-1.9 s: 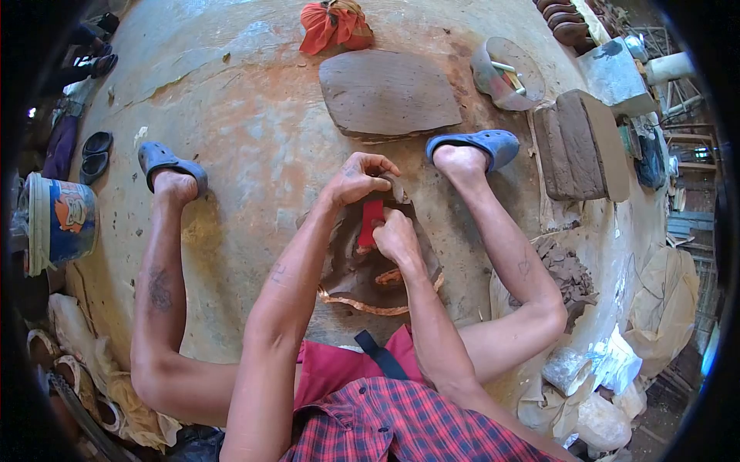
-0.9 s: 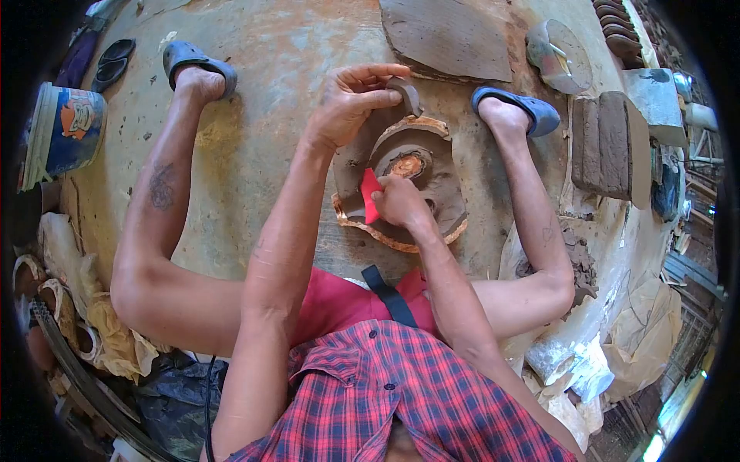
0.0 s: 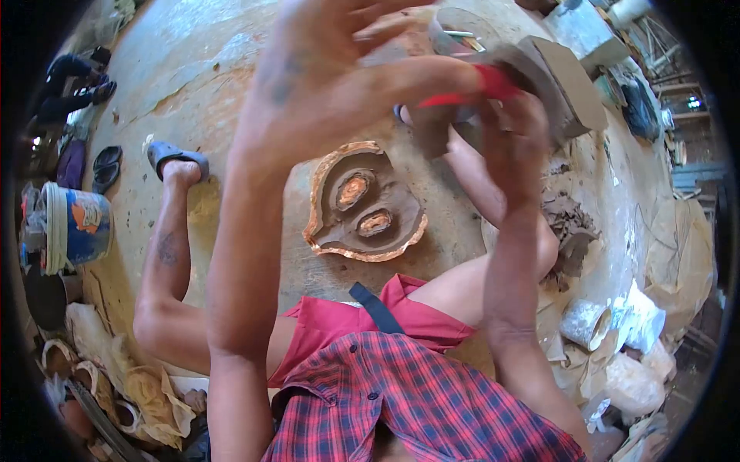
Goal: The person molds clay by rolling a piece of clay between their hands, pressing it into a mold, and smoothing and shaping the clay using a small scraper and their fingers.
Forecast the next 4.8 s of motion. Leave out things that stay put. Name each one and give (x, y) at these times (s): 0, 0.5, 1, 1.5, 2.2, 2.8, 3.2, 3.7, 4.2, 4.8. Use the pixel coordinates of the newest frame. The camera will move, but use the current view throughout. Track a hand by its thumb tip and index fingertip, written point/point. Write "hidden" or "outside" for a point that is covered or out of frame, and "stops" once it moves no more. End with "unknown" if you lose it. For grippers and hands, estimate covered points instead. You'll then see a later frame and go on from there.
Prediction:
red plastic scraper: (486, 83) (582, 267) (521, 177) (409, 159) (409, 186) (287, 214) (314, 225) (359, 247) (427, 191) (426, 200)
clay-lined mold half with two ovals: (364, 204) (363, 203) (344, 197) (335, 187) (324, 197) (334, 186) stops
thin clay strip: hidden hidden hidden hidden hidden hidden hidden (321, 264) (306, 271) (407, 194)
left hand: (466, 72)/outside (323, 243)/(336, 243) (293, 165)/(297, 173) (276, 184)/(280, 187) (250, 212)/(250, 210) (359, 243)/(362, 245) (358, 250)/(356, 253) (358, 250)/(359, 242) (315, 259)/(328, 263) (400, 214)/(393, 208)
right hand: (479, 97)/(475, 77) (585, 265)/(584, 268) (518, 173)/(520, 169) (396, 151)/(397, 154) (391, 185)/(391, 187) (280, 226)/(276, 222) (300, 236)/(299, 232) (340, 251)/(345, 246) (419, 210)/(426, 206) (431, 195)/(416, 195)

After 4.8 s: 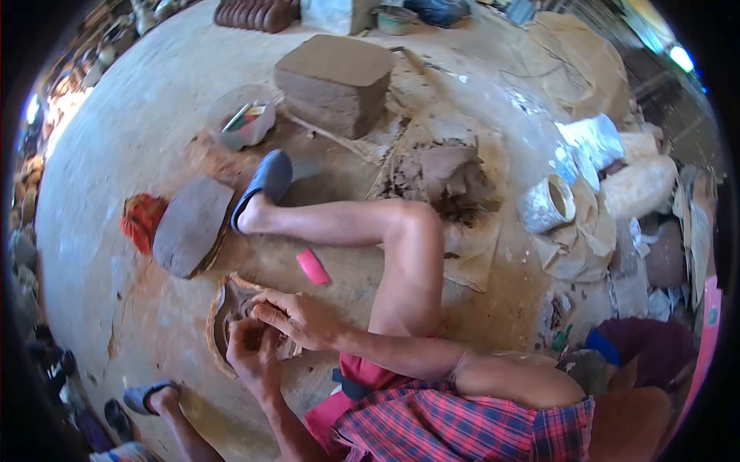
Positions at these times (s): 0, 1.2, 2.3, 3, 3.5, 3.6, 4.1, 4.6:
clay-lined mold half with two ovals: (240, 314) (257, 332) stops
small clay roll: hidden hidden (260, 346) (211, 321) (211, 323) (212, 321) (216, 312) hidden
left hand: (269, 327)/(261, 328) (214, 359)/(223, 361) (255, 339)/(277, 346) (221, 380)/(232, 378) (228, 368)/(238, 369) stops
right hand: (257, 309)/(260, 309) (454, 190)/(460, 181) (265, 347)/(250, 340) (213, 321)/(209, 314) (212, 322)/(210, 321) (214, 321)/(212, 318) (218, 313)/(209, 304) (218, 317)/(214, 309)

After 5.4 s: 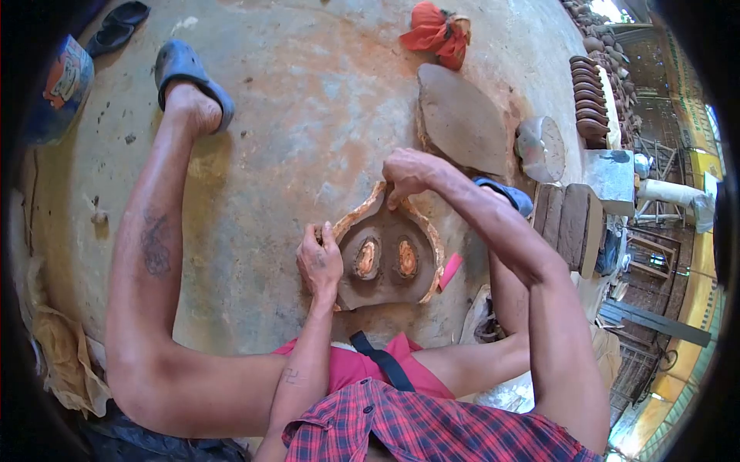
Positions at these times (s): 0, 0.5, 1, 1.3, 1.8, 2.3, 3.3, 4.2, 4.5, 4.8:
right hand: (395, 204)/(398, 185) (391, 208)/(394, 185) (392, 198)/(392, 180) (392, 186)/(393, 177) (412, 205)/(409, 176) (410, 227)/(405, 190) (418, 190)/(427, 156) (415, 220)/(398, 192) (417, 242)/(399, 219) (456, 254)/(454, 250)

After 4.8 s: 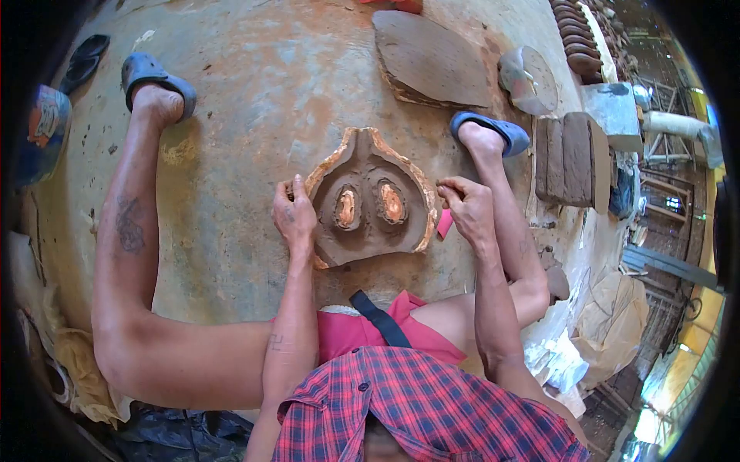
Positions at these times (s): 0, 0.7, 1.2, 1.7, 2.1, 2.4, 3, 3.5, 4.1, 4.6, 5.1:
red plastic scraper: (445, 223) (445, 223) (445, 223) (445, 223) (445, 223) (445, 223) (445, 223) hidden hidden (449, 216) (520, 181)
clay-lined mold half with two ovals: (369, 202) (363, 204) (363, 204) (364, 202) (302, 120) (267, 65) (260, 56) stops
flat clay slab: (430, 58) (430, 58) (430, 58) (430, 58) (430, 58) (430, 58) (430, 58) (430, 62) (402, 142) (377, 176) (377, 176)
orange-rimmed mold half: (407, 95) (407, 95) (407, 95) (407, 95) (407, 95) (407, 95) (407, 95) (406, 103) (403, 87) (372, 112) (372, 112)
left hand: (294, 177)/(294, 186) (507, 250)/(498, 231) (281, 210)/(267, 211) (293, 215)/(291, 214) (227, 138)/(239, 152) (202, 90)/(219, 101) (378, 42)/(350, 26) (406, 55)/(389, 43) (367, 147)/(347, 126) (307, 165)/(292, 150) (311, 159)/(302, 143)
right hand: (441, 189)/(439, 185) (543, 263)/(556, 249) (585, 280)/(591, 285) (425, 226)/(419, 228) (388, 128)/(370, 125) (349, 44)/(337, 51) (478, 110)/(482, 113) (471, 87)/(477, 93) (446, 178)/(462, 178) (461, 215)/(474, 209) (519, 188)/(524, 189)

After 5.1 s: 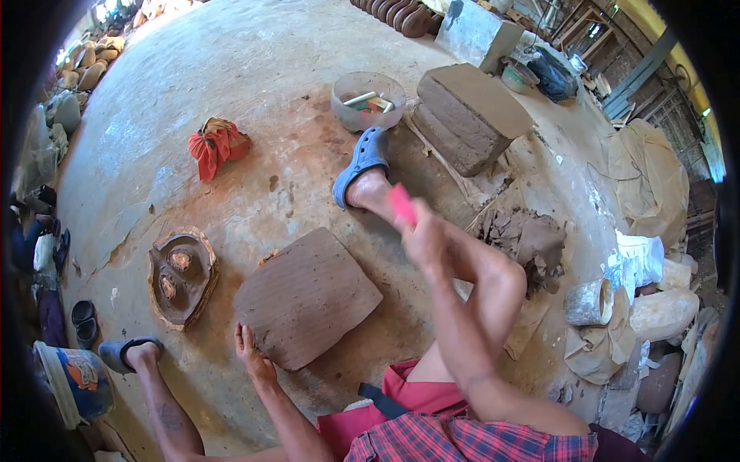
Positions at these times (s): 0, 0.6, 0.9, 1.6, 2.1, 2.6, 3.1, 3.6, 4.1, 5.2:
flat clay slab: (306, 298) (304, 300) (304, 299) (303, 301) (298, 302) (298, 294) (290, 302) stops
left hand: (245, 327)/(239, 317) (239, 307)/(252, 298) (245, 303)/(247, 297) (256, 300)/(239, 287) (248, 322)/(227, 310) (264, 318)/(238, 298) (255, 321)/(227, 306) (259, 325)/(234, 313) (253, 322)/(225, 311) (258, 329)/(234, 318)
right hand: (398, 218)/(407, 213) (329, 234)/(341, 233) (314, 239)/(326, 242) (305, 256)/(303, 234) (269, 297)/(260, 248) (258, 301)/(254, 261) (257, 268)/(249, 236) (244, 257)/(240, 227) (224, 236)/(228, 208) (268, 328)/(263, 310)

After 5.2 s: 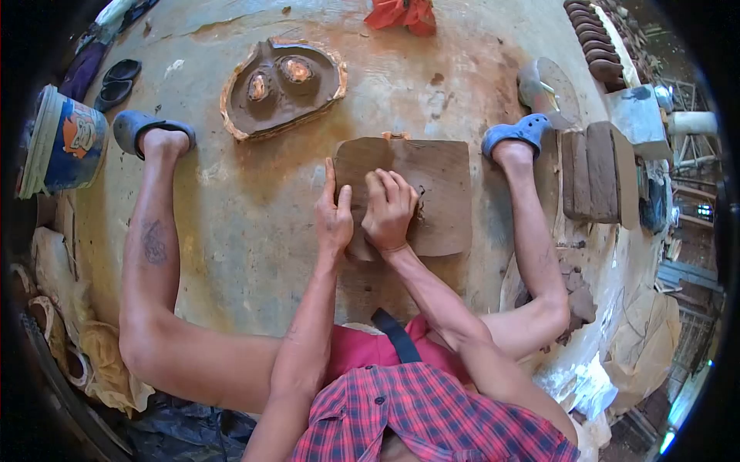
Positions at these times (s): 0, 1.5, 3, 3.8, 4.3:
left hand: (345, 196)/(324, 166) (324, 186)/(333, 175) (320, 187)/(330, 176) (326, 177)/(332, 168) (325, 181)/(329, 173)
right hand: (366, 204)/(375, 183) (381, 119)/(432, 115) (361, 213)/(394, 165) (483, 197)/(473, 159) (481, 147)/(438, 142)

